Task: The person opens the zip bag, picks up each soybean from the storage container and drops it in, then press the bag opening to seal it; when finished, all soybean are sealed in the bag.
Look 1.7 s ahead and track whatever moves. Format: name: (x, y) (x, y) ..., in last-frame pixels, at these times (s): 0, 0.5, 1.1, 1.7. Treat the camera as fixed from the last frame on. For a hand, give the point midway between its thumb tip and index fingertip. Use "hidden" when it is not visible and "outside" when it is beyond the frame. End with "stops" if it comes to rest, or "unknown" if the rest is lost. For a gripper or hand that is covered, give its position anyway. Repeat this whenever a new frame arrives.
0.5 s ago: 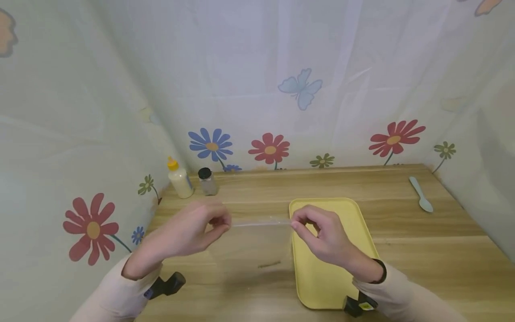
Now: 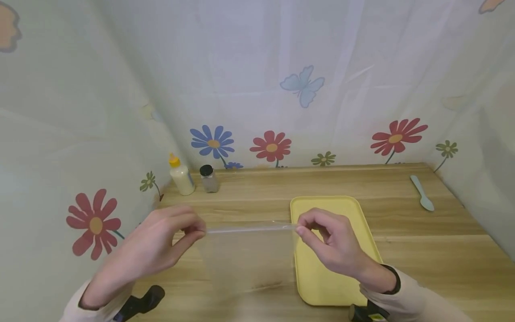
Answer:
clear plastic zip bag: (250, 261) (253, 253) (258, 250) hidden
left hand: (201, 233) (208, 217) (224, 212) unknown
right hand: (292, 229) (285, 216) (284, 209) unknown

